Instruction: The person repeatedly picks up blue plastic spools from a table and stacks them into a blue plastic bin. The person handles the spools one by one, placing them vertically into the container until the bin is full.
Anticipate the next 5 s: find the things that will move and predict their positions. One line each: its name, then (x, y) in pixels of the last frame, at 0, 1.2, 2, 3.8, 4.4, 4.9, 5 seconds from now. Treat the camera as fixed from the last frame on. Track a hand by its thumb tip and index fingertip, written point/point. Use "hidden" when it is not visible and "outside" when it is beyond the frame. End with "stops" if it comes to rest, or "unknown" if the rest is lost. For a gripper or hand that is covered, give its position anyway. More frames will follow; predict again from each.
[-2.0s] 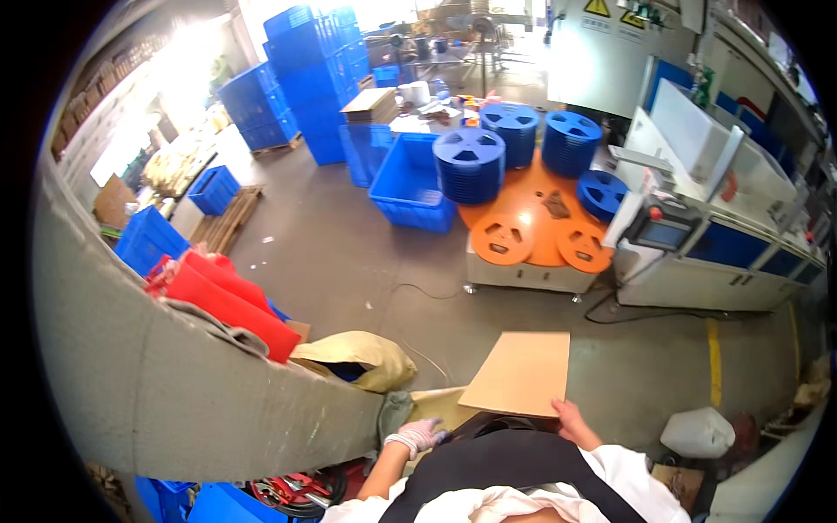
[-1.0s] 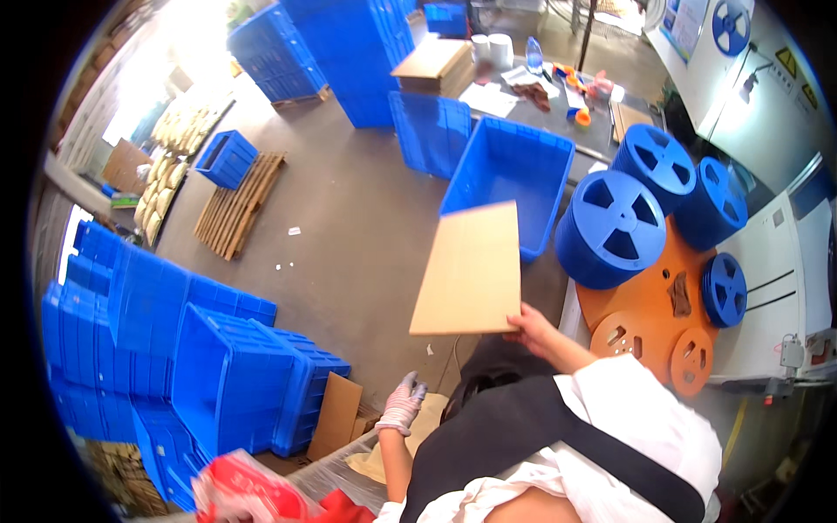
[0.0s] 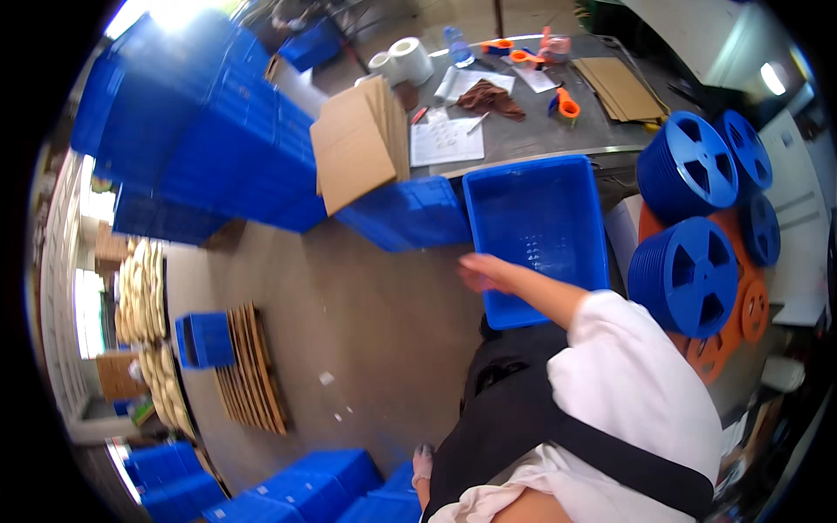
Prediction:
stack of blue plastic spools: (689, 276) (694, 279) (672, 292) (681, 373) (664, 372) (643, 371) (640, 372)
small bunch of blue plastic spools: hidden hidden hidden hidden (586, 276) (495, 243) (488, 250)
left hand: (435, 447)/(432, 447) (401, 279)/(413, 277) (469, 332)/(471, 331) (617, 370)/(635, 362) (521, 312)/(526, 299) (489, 311)/(490, 302) (483, 311)/(486, 304)
right hand: (463, 260)/(460, 266) (656, 294)/(675, 290) (627, 272)/(636, 273) (733, 413)/(727, 388) (714, 417)/(710, 396) (702, 426)/(694, 411) (701, 425)/(694, 409)

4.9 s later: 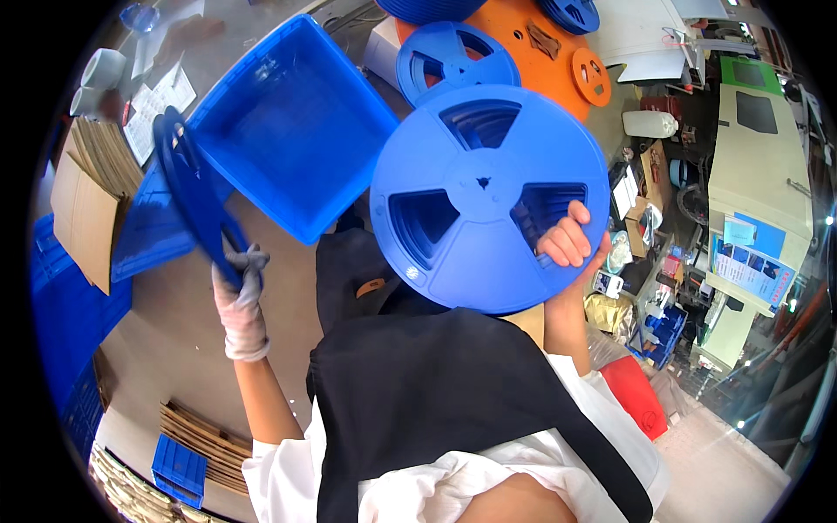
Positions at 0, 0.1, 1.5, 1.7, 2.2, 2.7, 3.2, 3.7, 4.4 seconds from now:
stack of blue plastic spools: (488, 194) (486, 199) (484, 257) (479, 258) (454, 266) (496, 255) (498, 258) (491, 237) (480, 244)
small bunch of blue plastic spools: (200, 196) (208, 204) (301, 283) (284, 319) (343, 256) (380, 267) (313, 268) (305, 283) (315, 284)
left hand: (252, 269)/(243, 260) (255, 267)/(251, 259) (250, 363)/(253, 343) (274, 359)/(270, 343) (388, 330)/(374, 303) (358, 318)/(361, 302) (272, 348)/(274, 330) (272, 365)/(273, 346) (354, 330)/(339, 306)
right hand: (612, 234)/(590, 221) (610, 234)/(588, 219) (584, 283)/(563, 268) (590, 287)/(569, 274) (557, 233)/(530, 235) (550, 226)/(521, 215) (566, 247)/(549, 246) (588, 261)/(568, 253) (591, 253)/(568, 251)

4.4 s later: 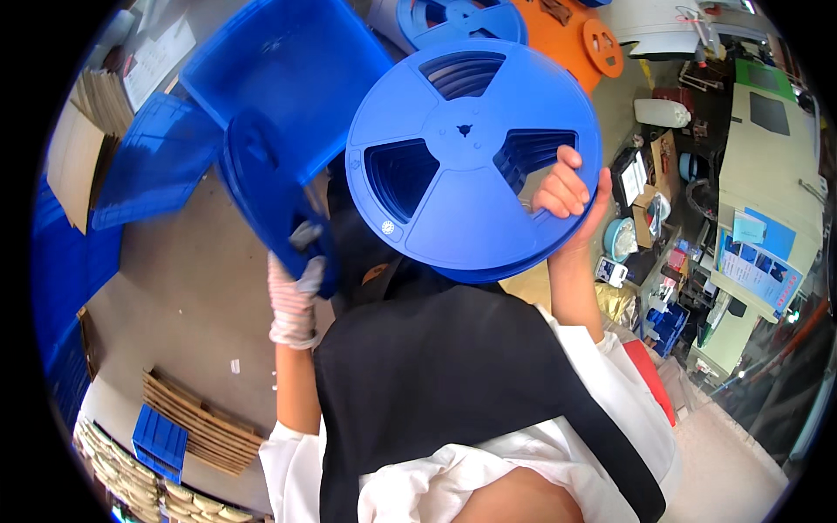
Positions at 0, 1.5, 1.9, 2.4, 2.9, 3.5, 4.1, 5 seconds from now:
stack of blue plastic spools: (472, 154) (484, 192) (488, 184) (471, 183) (452, 172) (454, 149) (493, 132) (552, 218)
small bunch of blue plastic spools: (277, 203) (265, 186) (291, 140) (312, 65) (344, 67) (356, 62) stops
left hand: (317, 263)/(302, 231) (198, 291)/(206, 265) (202, 230)/(218, 207) (249, 87)/(265, 88) (341, 59)/(336, 68) (347, 55)/(342, 65) (408, 176)/(437, 146) (327, 228)/(333, 214)
right hand: (609, 171)/(581, 166) (548, 182)/(533, 178) (546, 184)/(532, 179) (530, 193)/(516, 188) (497, 191)/(484, 192) (515, 166)/(491, 171) (597, 174)/(571, 171) (624, 235)/(601, 218)

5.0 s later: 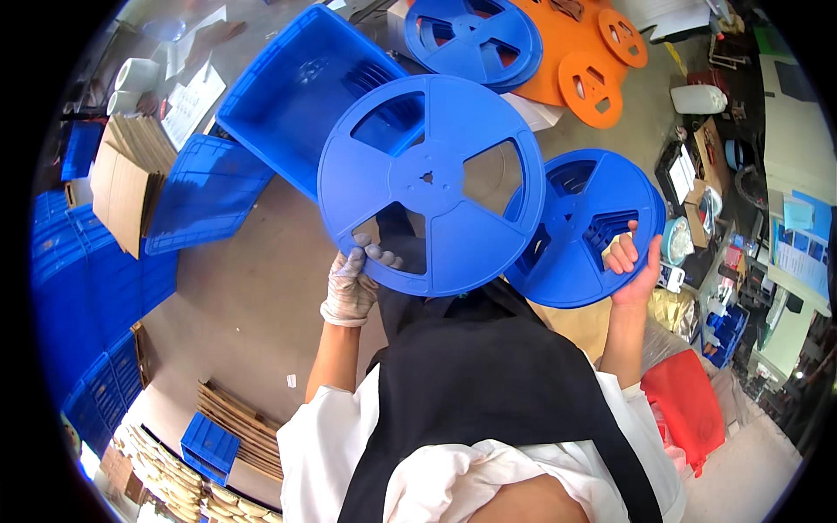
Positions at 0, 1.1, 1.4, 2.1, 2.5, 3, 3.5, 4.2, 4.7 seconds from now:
stack of blue plastic spools: (582, 225) (569, 221) (596, 213) (580, 209) (555, 209) (570, 227) (581, 223) (551, 194) (538, 226)
small bunch of blue plastic spools: (430, 183) (504, 197) (431, 190) (355, 214) (420, 159) (505, 205) (381, 195) (336, 228) (450, 194)
left hand: (355, 252)/(361, 238) (439, 256)/(446, 236) (344, 222)/(360, 214) (377, 232)/(371, 221) (436, 270)/(438, 241) (447, 256)/(451, 240) (307, 247)/(316, 231) (376, 269)/(366, 253) (452, 295)/(460, 263)
right hand: (659, 236)/(633, 220) (640, 185)/(604, 176) (651, 211)/(629, 202) (674, 240)/(657, 221) (658, 220)/(640, 200) (627, 195)/(603, 186) (638, 224)/(618, 213) (667, 228)/(638, 197) (622, 192)/(585, 177)

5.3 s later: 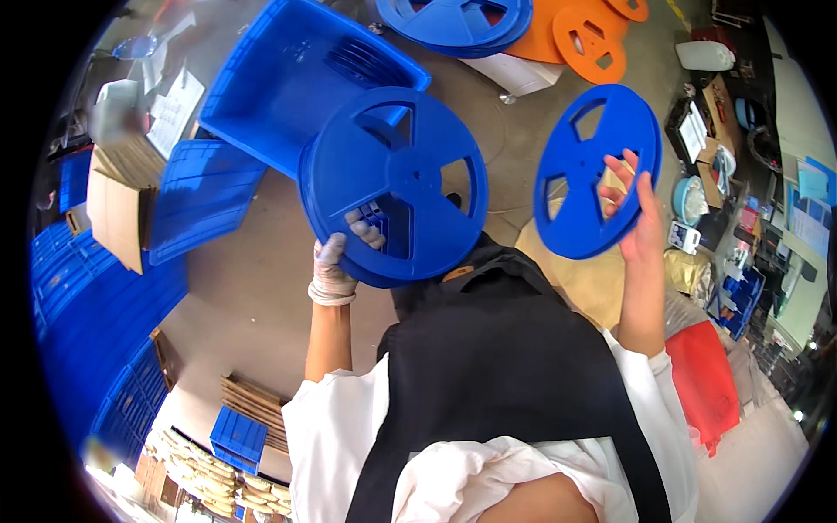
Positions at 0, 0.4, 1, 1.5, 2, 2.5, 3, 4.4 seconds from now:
stack of blue plastic spools: (596, 170) (598, 175) (576, 140) (500, 122) (385, 193) (284, 165) (316, 90) (345, 67)
small bunch of blue plastic spools: (394, 186) (353, 178) (333, 224) (364, 201) (378, 200) (285, 169) (311, 96) (341, 71)
short stack of blue plastic spools: (454, 16) (454, 16) (454, 16) (454, 16) (454, 16) (454, 16) (454, 16) outside
left hand: (344, 239)/(355, 217) (290, 258)/(295, 235) (315, 242)/(319, 224) (366, 227)/(368, 201) (321, 248)/(332, 221) (230, 263)/(236, 236) (304, 94)/(305, 94) (326, 125)/(328, 124)
right hand: (650, 172)/(626, 155) (667, 191)/(641, 174) (679, 209)/(668, 185) (589, 182)/(544, 137) (500, 208)/(489, 170) (509, 132)/(491, 133) (484, 128)/(478, 128) (432, 5)/(440, 3)

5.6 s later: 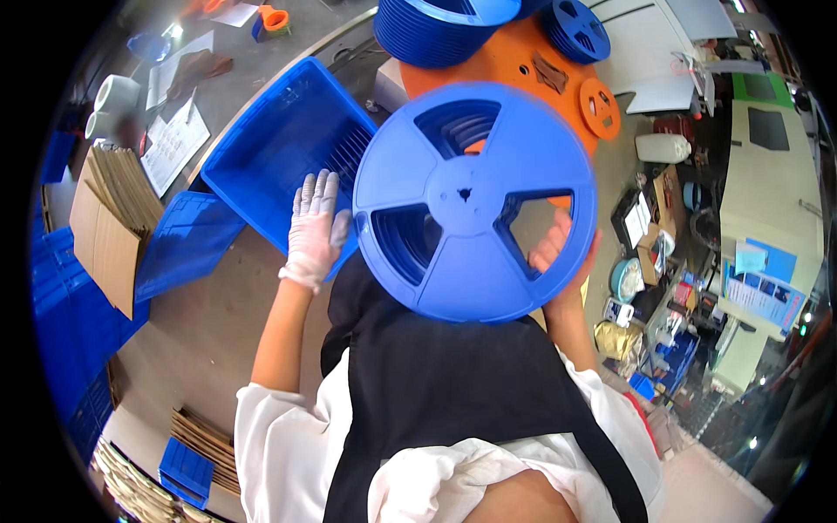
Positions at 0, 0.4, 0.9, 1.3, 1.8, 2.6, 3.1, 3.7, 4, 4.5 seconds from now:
short stack of blue plastic spools: (473, 201) (486, 199) (540, 209) (540, 198) (508, 197) (538, 213) (537, 196) (492, 203) (509, 211) (460, 251)
small bunch of blue plastic spools: hidden hidden (370, 170) (300, 177) (340, 146) (331, 194) (285, 201) (304, 168) (314, 199) (327, 189)
left hand: (353, 216)/(339, 177) (385, 273)/(399, 245) (302, 248)/(313, 228) (288, 244)/(284, 231) (372, 258)/(369, 230) (257, 238)/(266, 222) (282, 240)/(279, 232) (339, 265)/(327, 245) (316, 212)/(317, 207) (337, 190)/(334, 193)
right hand: (605, 229)/(572, 236) (602, 181)/(553, 171) (637, 222)/(603, 212) (654, 251)/(627, 245) (647, 230)/(624, 227) (621, 214)/(589, 196) (656, 263)/(630, 230) (640, 255)/(610, 231) (636, 263)/(595, 232) (533, 265)/(496, 255)

